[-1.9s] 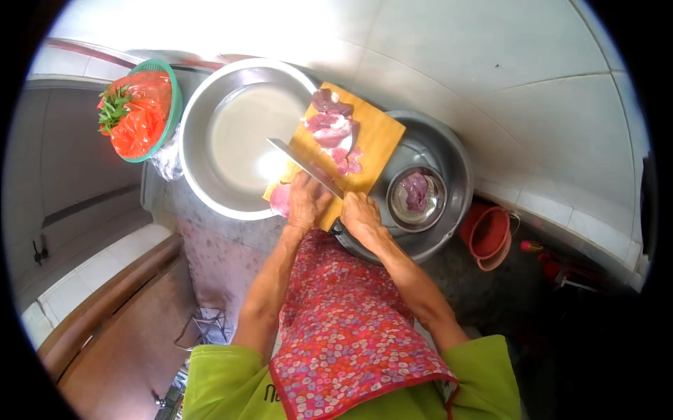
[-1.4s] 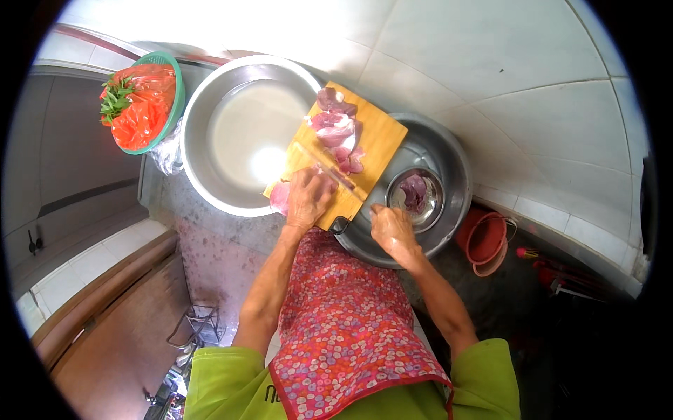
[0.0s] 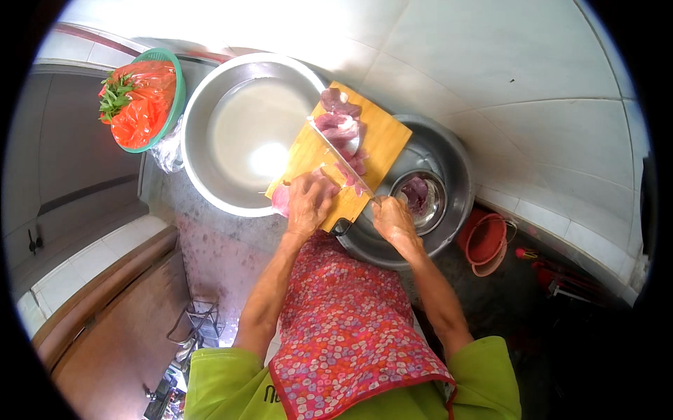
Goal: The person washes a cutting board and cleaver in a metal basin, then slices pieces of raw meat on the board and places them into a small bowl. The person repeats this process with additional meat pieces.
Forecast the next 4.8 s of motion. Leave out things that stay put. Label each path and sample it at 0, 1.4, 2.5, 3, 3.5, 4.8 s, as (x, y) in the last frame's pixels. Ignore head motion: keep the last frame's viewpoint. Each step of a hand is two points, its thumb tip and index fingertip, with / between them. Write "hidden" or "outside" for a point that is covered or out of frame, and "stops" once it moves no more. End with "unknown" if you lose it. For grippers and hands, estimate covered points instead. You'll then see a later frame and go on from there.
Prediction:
steel cleaver with black handle: (345, 162) (328, 193) (351, 169) (328, 189) stops
right hand: (375, 207)/(376, 207) (370, 233)/(371, 233) (375, 216)/(374, 215) (362, 232)/(362, 233) (357, 227)/(357, 227) (362, 235)/(363, 234)

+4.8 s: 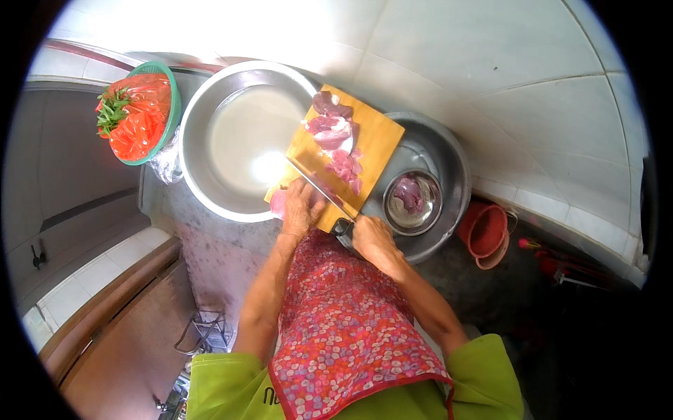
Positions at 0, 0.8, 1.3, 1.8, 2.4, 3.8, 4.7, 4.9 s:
steel cleaver with black handle: (322, 189) (341, 164) (325, 196) (334, 198) (332, 183) (324, 187) (329, 182) (337, 194)
right hand: (361, 234)/(362, 233) (373, 209)/(374, 207) (362, 235)/(363, 236) (367, 238)/(366, 236) (371, 218)/(370, 218) (362, 231)/(362, 229) (365, 220)/(366, 215) (371, 234)/(373, 228)

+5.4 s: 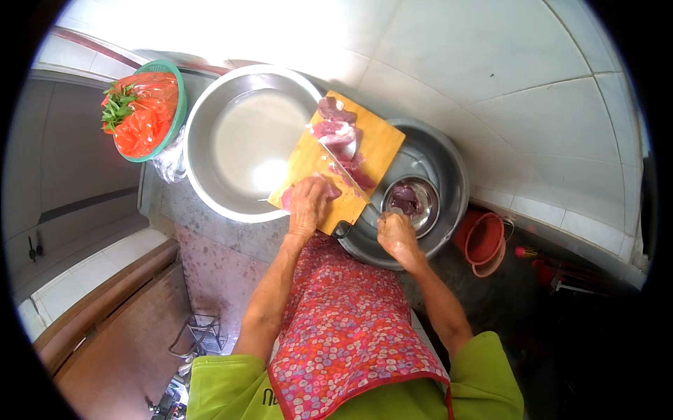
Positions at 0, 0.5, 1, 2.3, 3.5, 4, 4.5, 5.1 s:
steel cleaver with black handle: (350, 180) (333, 201) (334, 201) (340, 177) (338, 196) (332, 204) (327, 201) (315, 187)
right hand: (380, 222)/(382, 225) (366, 244)/(369, 242) (365, 240)/(365, 237) (369, 222)/(369, 221) (366, 236)/(368, 235) (368, 249)/(370, 249) (359, 244)/(361, 245) (349, 236)/(350, 232)

